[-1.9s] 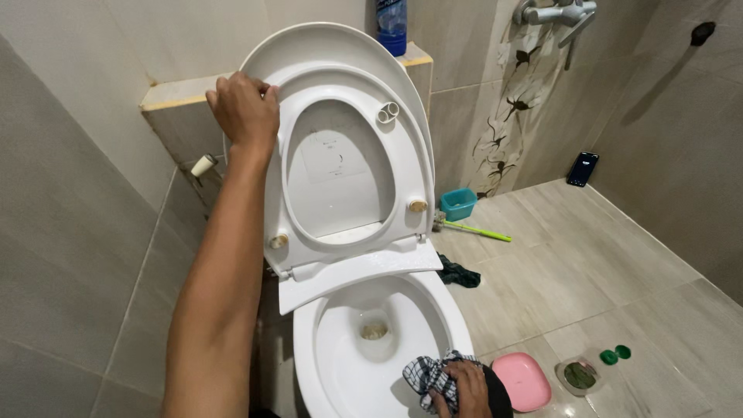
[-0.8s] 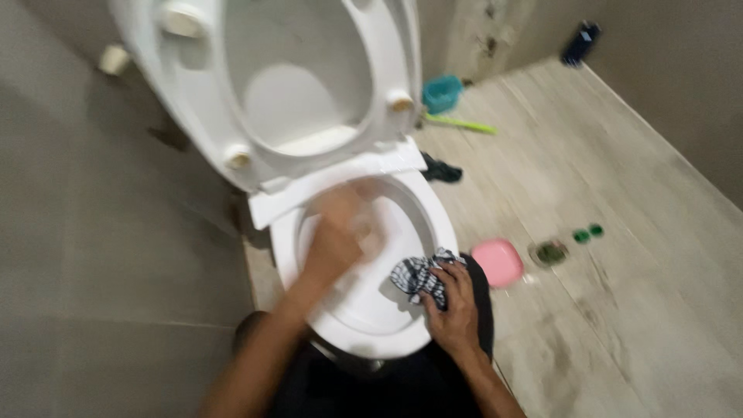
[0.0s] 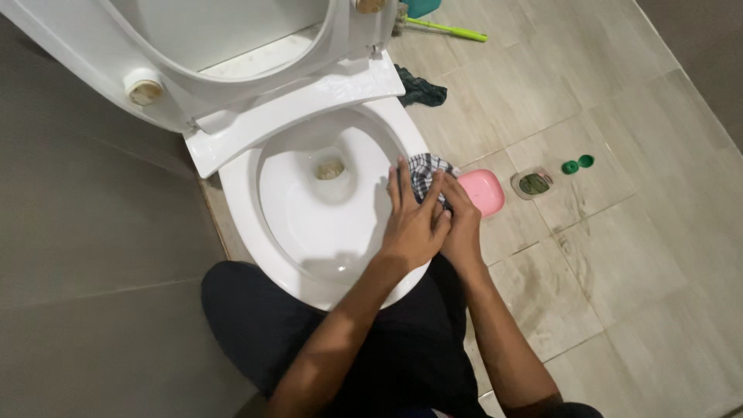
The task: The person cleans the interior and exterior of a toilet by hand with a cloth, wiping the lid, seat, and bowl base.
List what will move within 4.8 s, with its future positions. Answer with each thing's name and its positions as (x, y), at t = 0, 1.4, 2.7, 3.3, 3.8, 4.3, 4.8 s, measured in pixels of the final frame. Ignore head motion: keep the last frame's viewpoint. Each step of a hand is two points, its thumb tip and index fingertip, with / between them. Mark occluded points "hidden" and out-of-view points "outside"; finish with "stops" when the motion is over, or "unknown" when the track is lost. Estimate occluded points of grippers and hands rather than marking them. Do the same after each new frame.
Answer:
black and white checkered cloth: (430, 176) (415, 295) (248, 254) (248, 217) (412, 275) (429, 245) (412, 146)
left hand: (442, 205)/(435, 165) (428, 337)/(418, 296) (260, 266)/(248, 241) (265, 238)/(247, 211) (406, 319)/(397, 278) (405, 285)/(394, 235) (310, 260)/(294, 250)
right hand: (433, 195)/(436, 167) (429, 327)/(426, 300) (274, 267)/(259, 253) (268, 237)/(262, 227) (412, 301)/(407, 280) (412, 262)/(440, 223) (408, 156)/(423, 134)

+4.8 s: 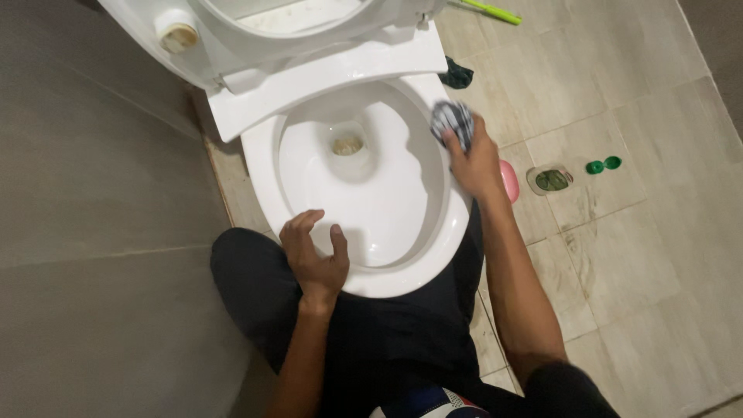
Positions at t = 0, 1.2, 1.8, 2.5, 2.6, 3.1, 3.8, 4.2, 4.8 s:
black and white checkered cloth: (453, 123) (276, 95) (240, 119) (429, 59) (427, 52) (423, 55) (430, 108) (432, 101) (444, 118)
right hand: (448, 133)/(466, 112) (283, 132)/(258, 93) (262, 154)/(236, 126) (424, 74)/(438, 30) (421, 71)/(434, 27) (418, 78)/(431, 31) (433, 144)/(424, 100) (433, 134)/(439, 87) (440, 143)/(463, 102)

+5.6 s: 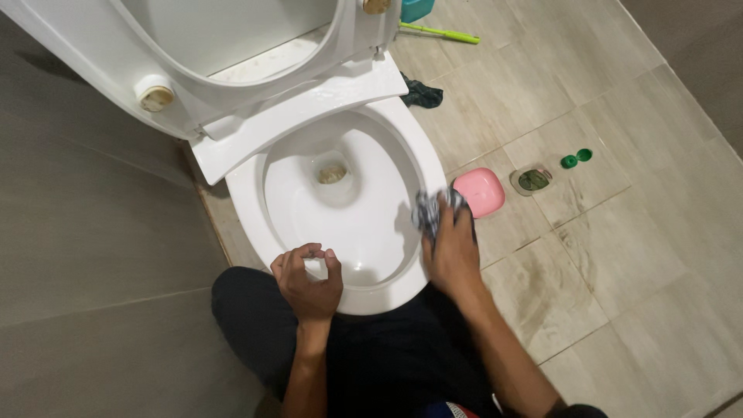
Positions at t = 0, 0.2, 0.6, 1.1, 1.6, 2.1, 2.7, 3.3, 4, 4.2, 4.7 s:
black and white checkered cloth: (437, 209) (432, 204) (427, 235) (296, 280) (295, 261) (287, 258) (318, 269) (403, 302) (423, 193) (421, 192) (390, 126)
left hand: (329, 250)/(317, 251) (332, 251)/(320, 251) (317, 256)/(307, 256) (275, 310)/(262, 304) (317, 266)/(257, 258) (303, 265)/(250, 255) (319, 284)/(291, 253) (422, 318)/(385, 283) (343, 266)/(305, 244) (339, 267)/(309, 251) (338, 270)/(311, 255)
right hand: (426, 232)/(444, 190) (424, 231)/(438, 189) (422, 271)/(415, 236) (311, 325)/(280, 295) (371, 295)/(367, 250) (382, 291)/(386, 270) (387, 285)/(391, 266) (402, 313)/(412, 270) (430, 194)/(431, 168) (413, 197)/(426, 169) (387, 126)/(413, 107)

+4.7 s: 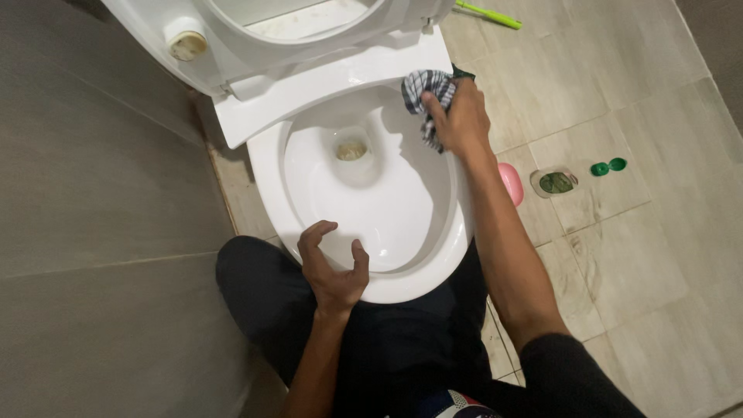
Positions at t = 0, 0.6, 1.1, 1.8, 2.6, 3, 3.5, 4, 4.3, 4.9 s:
black and white checkered cloth: (428, 99) (441, 128) (446, 134) (389, 284) (285, 191) (296, 210) (285, 200) (305, 287) (417, 249) (451, 188)
white toilet seat: (288, 30) (288, 30) (288, 30) (288, 30) (288, 30) (288, 30) (288, 30) (288, 30) (288, 30) outside
left hand: (357, 243)/(332, 224) (356, 240)/(334, 225) (356, 241)/(335, 226) (339, 265)/(318, 252) (304, 198)/(250, 194) (312, 224)/(261, 205) (286, 205)/(257, 191) (307, 297)/(275, 267) (411, 288)/(404, 215) outside
right hand: (426, 98)/(456, 81) (435, 135)/(464, 117) (441, 145)/(469, 115) (391, 317)/(376, 278) (390, 242)/(402, 210) (393, 237)/(405, 217) (396, 233)/(407, 215) (396, 248)/(415, 212) (424, 248)/(427, 193) (457, 191)/(486, 160)

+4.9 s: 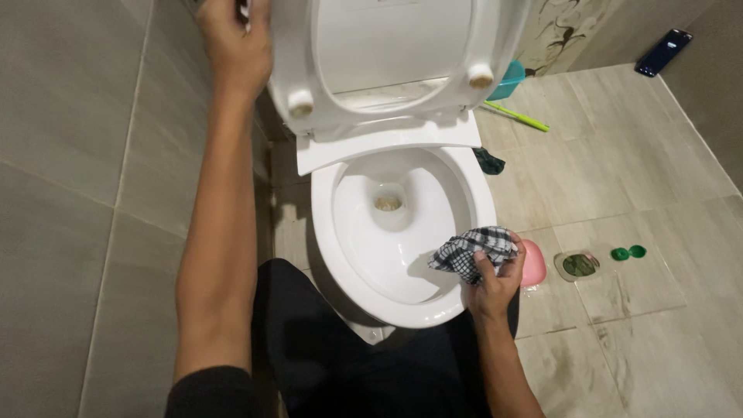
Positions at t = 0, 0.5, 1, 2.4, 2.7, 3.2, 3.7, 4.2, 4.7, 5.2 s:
black and white checkered cloth: (474, 252) (582, 245) (495, 202) (358, 146) (323, 174) (330, 234) (468, 233) (467, 215) (448, 150) (448, 143)
white toilet seat: (392, 49) (404, 225) (395, 229) stops
white toilet lid: (392, 37) (392, 37) (392, 37) (392, 37) (392, 37) (392, 37) (392, 37) (392, 37) (392, 37) (371, 56)
left hand: outside (317, 271)/(326, 253) (335, 301)/(337, 280) outside (302, 366)/(297, 363) (283, 289)/(280, 278) (348, 254)/(303, 238) (345, 250)/(301, 231) (346, 252)/(302, 233) (241, 12)/outside
right hand: (479, 255)/(506, 232) (581, 244)/(607, 234) (495, 213)/(505, 184) (341, 169)/(334, 125) (312, 193)/(293, 169) (331, 263)/(299, 248) (465, 254)/(458, 223) (459, 229)/(459, 193) (433, 172)/(431, 133) (437, 163)/(438, 129)

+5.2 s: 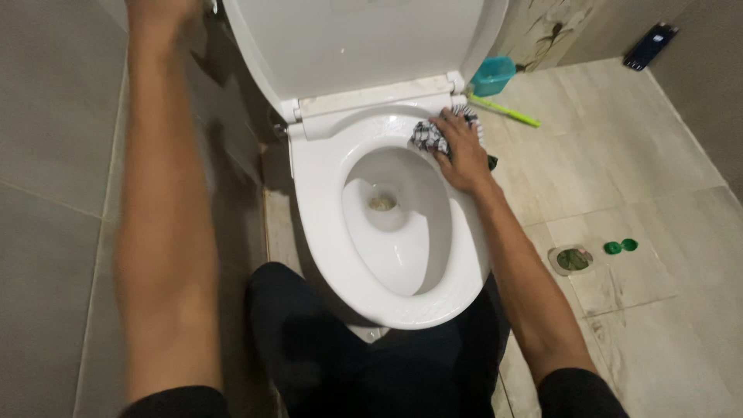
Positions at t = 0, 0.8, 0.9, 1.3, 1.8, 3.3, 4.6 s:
black and white checkered cloth: (443, 131) (528, 152) (537, 155) (526, 177) (434, 251) (455, 136) (368, 198)
white toilet lid: (366, 44) (413, 187) (410, 202) (396, 198) stops
left hand: (235, 2)/outside (307, 252)/(309, 227) (317, 276)/(320, 247) (351, 318)/(338, 274) (418, 284)/(402, 242) (454, 176)/(435, 132) (393, 246)/(356, 211)
right hand: (434, 151)/(434, 117) (514, 186)/(504, 182) (538, 187)/(525, 182) (519, 190)/(530, 159) (438, 292)/(445, 225) (446, 186)/(446, 137) (373, 251)/(353, 209)

